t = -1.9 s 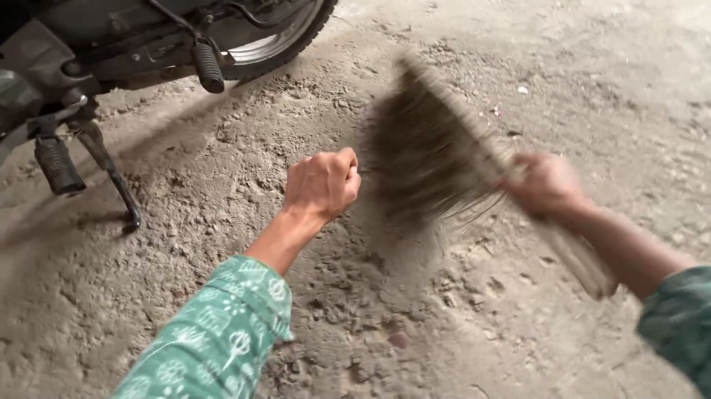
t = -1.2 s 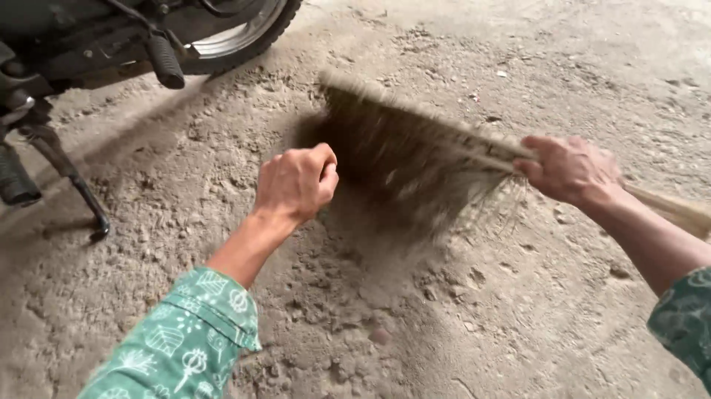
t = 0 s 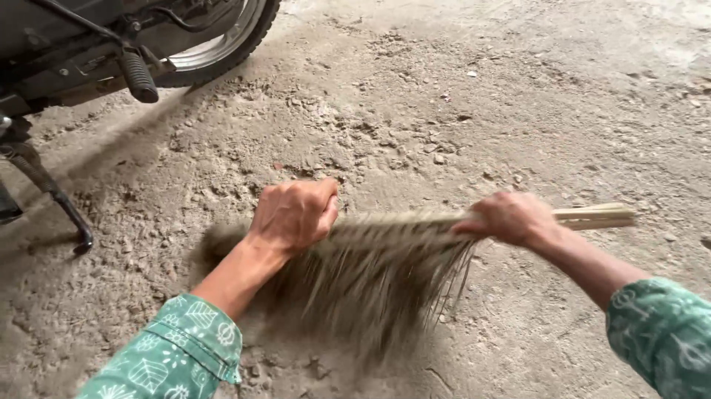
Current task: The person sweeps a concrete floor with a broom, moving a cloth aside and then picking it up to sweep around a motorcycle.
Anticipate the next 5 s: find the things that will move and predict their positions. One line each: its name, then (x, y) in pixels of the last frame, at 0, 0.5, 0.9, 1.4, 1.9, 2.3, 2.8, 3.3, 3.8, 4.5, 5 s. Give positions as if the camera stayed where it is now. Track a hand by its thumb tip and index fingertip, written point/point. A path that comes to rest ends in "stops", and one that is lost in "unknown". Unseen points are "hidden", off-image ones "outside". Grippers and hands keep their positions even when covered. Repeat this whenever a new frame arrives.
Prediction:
straw hand broom: (394, 255) (376, 203) (466, 153) (387, 221) (419, 82) (433, 97) (474, 138) (417, 123) (498, 212) (524, 200) (603, 172)
left hand: (328, 196)/(320, 201) (328, 196)/(323, 197) (325, 198)/(320, 210) (344, 198)/(336, 204) (424, 260)/(377, 190) (368, 237)/(354, 231) (361, 219)/(354, 247) (355, 174)/(332, 199) (417, 235)/(431, 230) (434, 231)/(407, 248) (470, 233)/(451, 260)
right hand: (459, 229)/(480, 229) (462, 213)/(495, 225) (523, 171)/(559, 194) (467, 249)/(475, 238) (392, 168)/(404, 173) (387, 152)/(396, 166) (345, 142)/(369, 166) (373, 161)/(371, 170) (377, 141)/(376, 152) (414, 156)/(430, 174) (432, 127)/(434, 150)

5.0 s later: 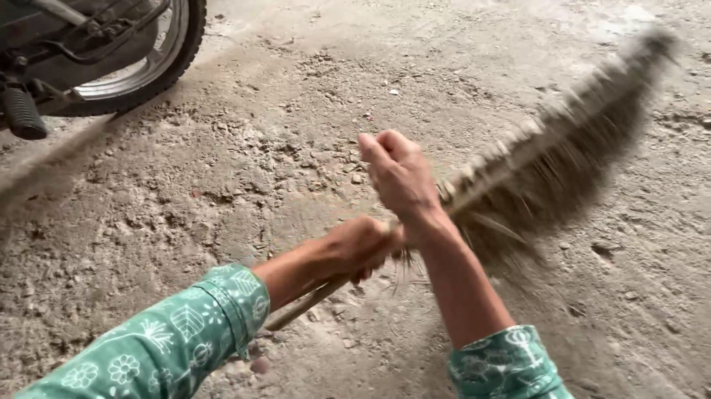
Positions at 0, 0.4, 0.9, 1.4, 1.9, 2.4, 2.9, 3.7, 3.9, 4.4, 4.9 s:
straw hand broom: (505, 177) (479, 198) (640, 271) (588, 163) (572, 164) outside (477, 149) (447, 132) (471, 105) (368, 147) (458, 108)
left hand: (403, 236)/(389, 262) (408, 235)/(373, 243) (525, 283)/(491, 296) (504, 221)/(487, 254) (517, 212)/(504, 232) (595, 273)/(603, 287) (449, 179)/(438, 204) (418, 187)/(408, 217) (482, 192)/(487, 190) (412, 156)/(418, 169) (364, 174)/(366, 189)
right hand: (363, 140)/(367, 161) (394, 145)/(391, 166) (494, 149)/(487, 168) (521, 149)/(517, 156) (534, 180)/(526, 186) (621, 187)/(601, 188) (589, 206)/(574, 212) (470, 206)/(465, 221) (454, 171)/(456, 182) (450, 204)/(456, 218) (460, 160)/(477, 164)

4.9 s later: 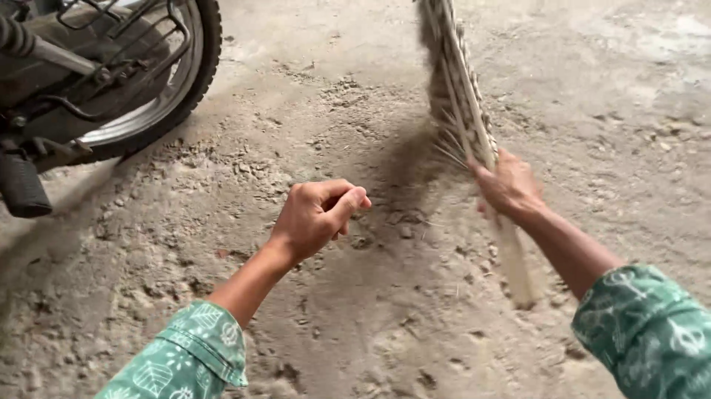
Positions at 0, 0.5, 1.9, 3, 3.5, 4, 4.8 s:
straw hand broom: (461, 105) (379, 195) (408, 139) (304, 211) (374, 120) (377, 150) (348, 196)
left hand: (360, 190)/(363, 206) (337, 172)/(348, 189) (345, 194)/(353, 210) (330, 203)/(343, 214) (319, 211)/(330, 223) (330, 228)/(337, 241) (382, 213)/(382, 224)
right hand: (467, 163)/(485, 164) (426, 207)/(434, 216) (456, 160)/(489, 177) (367, 235)/(380, 238) (383, 167)/(384, 181) (395, 187)/(399, 199) (408, 238)/(416, 233)

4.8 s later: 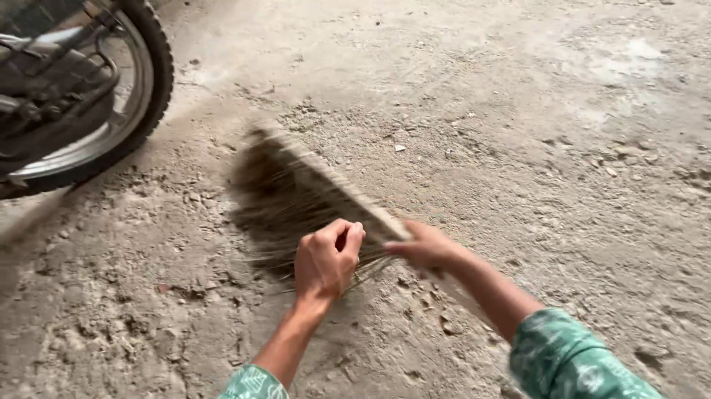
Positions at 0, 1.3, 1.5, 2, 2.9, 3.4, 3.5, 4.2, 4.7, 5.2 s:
straw hand broom: (328, 205) (435, 141) (342, 189) (428, 108) (355, 157) (434, 132) (440, 107) (467, 108) (413, 194) (467, 53)
left hand: (356, 223)/(357, 234) (321, 225)/(319, 229) (313, 186)/(313, 186) (328, 184)/(325, 190) (314, 177)/(313, 182) (314, 179)/(313, 185) (316, 181)/(315, 186) (339, 187)/(337, 193) (352, 194)/(349, 200) (426, 189)/(421, 142)
right hand: (387, 247)/(396, 241) (442, 189)/(452, 183) (399, 239)/(406, 228) (438, 158)/(461, 143) (413, 178)/(425, 174) (454, 167)/(466, 165) (458, 158)/(470, 156) (478, 158)/(496, 157) (471, 215)/(479, 211) (445, 85)/(461, 88)

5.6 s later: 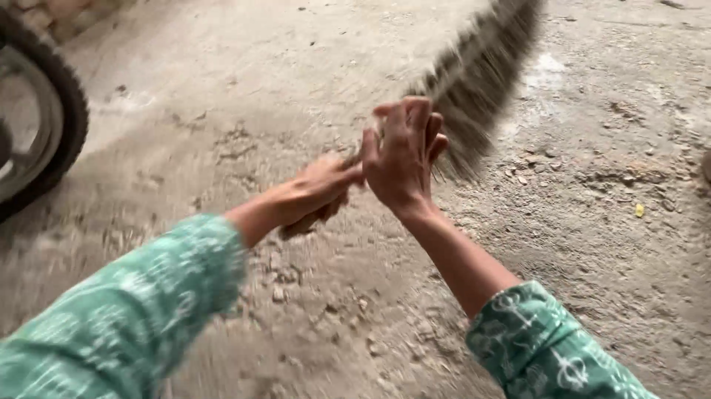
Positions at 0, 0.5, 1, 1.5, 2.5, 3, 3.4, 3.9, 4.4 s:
straw hand broom: (455, 100) (420, 101) (484, 170) (557, 194) (499, 101) (589, 178) (449, 109) (426, 163) (439, 146)
left hand: (365, 154)/(349, 183) (355, 139)/(339, 140) (405, 167)/(395, 154) (449, 198)/(427, 212) (442, 172)/(435, 186) (517, 231)/(504, 240) (429, 161)/(423, 162) (350, 203)/(344, 219) (358, 202)/(349, 217)
right hand: (366, 133)/(380, 118) (400, 150)/(404, 148) (374, 110)/(378, 108) (392, 76)/(395, 83) (429, 94)/(430, 97) (473, 124)/(478, 123) (504, 144)/(532, 133) (468, 172)/(468, 196) (457, 164)/(455, 185)

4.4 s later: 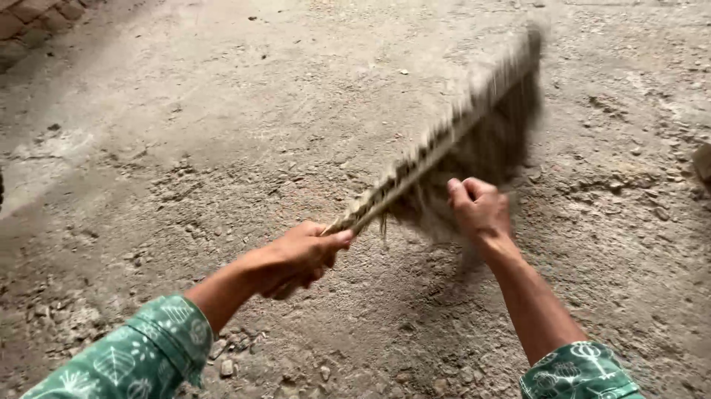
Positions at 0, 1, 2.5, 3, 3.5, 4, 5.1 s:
straw hand broom: (433, 166) (283, 211) (320, 128) (399, 152) (202, 194) (380, 147) (376, 140)
left hand: (346, 232)/(338, 248) (398, 226)/(391, 228) (370, 172)/(366, 180) (331, 195)/(337, 206) (266, 191)/(278, 198) (251, 196)/(261, 202) (249, 226)/(259, 235)
right hand: (455, 181)/(454, 204) (392, 235)/(393, 239) (371, 194)/(370, 178) (411, 196)/(419, 191) (277, 234)/(283, 225) (378, 183)/(386, 182) (377, 178)/(385, 176)

